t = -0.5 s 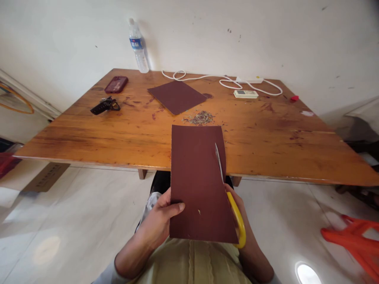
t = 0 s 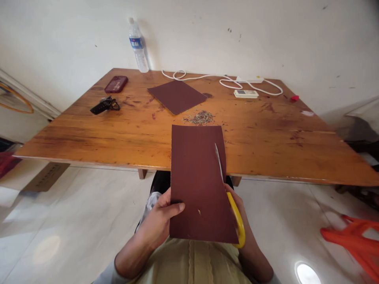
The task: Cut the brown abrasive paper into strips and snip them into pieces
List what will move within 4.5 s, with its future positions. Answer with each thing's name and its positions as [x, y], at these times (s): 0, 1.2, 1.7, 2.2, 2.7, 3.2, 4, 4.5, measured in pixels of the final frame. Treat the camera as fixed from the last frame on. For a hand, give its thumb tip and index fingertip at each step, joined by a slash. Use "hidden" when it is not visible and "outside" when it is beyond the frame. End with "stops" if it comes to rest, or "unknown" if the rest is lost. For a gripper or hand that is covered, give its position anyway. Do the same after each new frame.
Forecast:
scissors with red and yellow handles: [227, 193] [227, 187] [227, 188] [227, 188] [227, 188] [228, 188] [228, 185] [230, 185]
brown abrasive paper sheet: [199, 181] [198, 184] [198, 186] [198, 186] [199, 186] [199, 185] [201, 189] [202, 189]
left hand: [190, 204]/[192, 184] [188, 206]/[192, 187] [188, 207]/[190, 187] [188, 207]/[191, 189] [189, 207]/[191, 187] [189, 207]/[192, 188] [192, 209]/[195, 191] [194, 210]/[196, 192]
right hand: [221, 182]/[213, 187] [215, 184]/[213, 178] [219, 181]/[212, 180] [220, 179]/[213, 180] [219, 180]/[212, 180] [221, 177]/[216, 183] [218, 179]/[215, 174] [217, 201]/[221, 178]

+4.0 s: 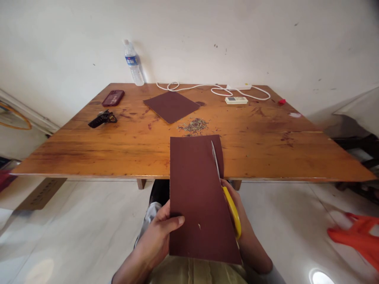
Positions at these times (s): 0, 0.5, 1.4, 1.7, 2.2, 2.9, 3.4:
right hand: [213, 184]/[211, 180] [213, 206]/[216, 183] [215, 193]/[213, 184] [216, 181]/[213, 182] [216, 195]/[212, 179] [217, 195]/[215, 176] [217, 181]/[210, 174]

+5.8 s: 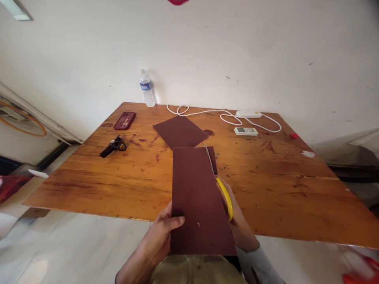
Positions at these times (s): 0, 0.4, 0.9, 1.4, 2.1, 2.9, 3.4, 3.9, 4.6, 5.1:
scissors with red and yellow handles: hidden hidden hidden hidden [224, 186] [222, 185] [222, 185] [222, 185] [231, 186] [236, 191]
brown abrasive paper sheet: [197, 198] [198, 197] [199, 200] [188, 190] [185, 133] hidden hidden [192, 132] stops
left hand: [188, 220]/[192, 199] [191, 217]/[194, 198] [190, 217]/[192, 198] [183, 204]/[181, 191] [185, 138]/[179, 130] unknown

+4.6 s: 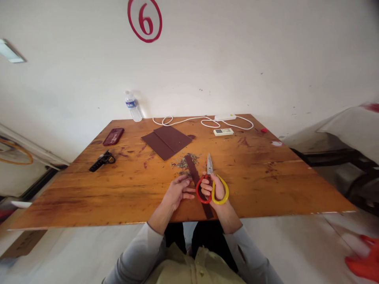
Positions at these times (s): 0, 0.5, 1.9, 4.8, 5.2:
scissors with red and yellow handles: [211, 180] [214, 183] [224, 182] [235, 192] [218, 196]
narrow brown abrasive paper strip: [198, 184] [198, 184] [203, 174] [187, 167] [194, 176]
left hand: [192, 181]/[190, 176] [192, 182]/[191, 178] [197, 182]/[203, 182] [175, 170]/[178, 175] [191, 183]/[190, 181]
right hand: [208, 172]/[206, 177] [209, 174]/[205, 177] [221, 175]/[219, 175] [230, 187]/[227, 185] [212, 191]/[208, 190]

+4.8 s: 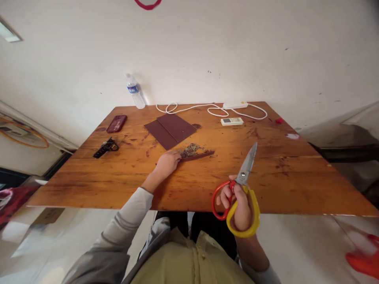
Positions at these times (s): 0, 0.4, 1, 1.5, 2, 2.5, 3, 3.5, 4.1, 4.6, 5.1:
scissors with red and yellow handles: [240, 188] [220, 190] [208, 213] [208, 228] [220, 231] [233, 229] [236, 230] [217, 227] [203, 241] stops
narrow brown abrasive paper strip: [189, 158] [196, 168] [195, 204] [189, 218] [184, 247] [179, 250] [187, 206] [189, 191] [176, 173] [179, 172] [183, 172]
left hand: [177, 160]/[180, 165] [193, 176]/[191, 173] [194, 199]/[193, 191] [192, 210]/[189, 203] [194, 232]/[198, 215] [191, 245]/[201, 231] [202, 220]/[204, 209] [199, 212]/[195, 218] [192, 192]/[189, 189] [192, 188]/[189, 188] [192, 189]/[187, 194]
right hand: [234, 182]/[231, 180] [214, 186]/[210, 183] [195, 216]/[196, 205] [199, 230]/[198, 220] [211, 227]/[211, 217] [219, 221]/[226, 213] [221, 220]/[227, 216] [203, 222]/[209, 215] [203, 244]/[194, 227] [203, 243]/[192, 230] [204, 246]/[194, 233]

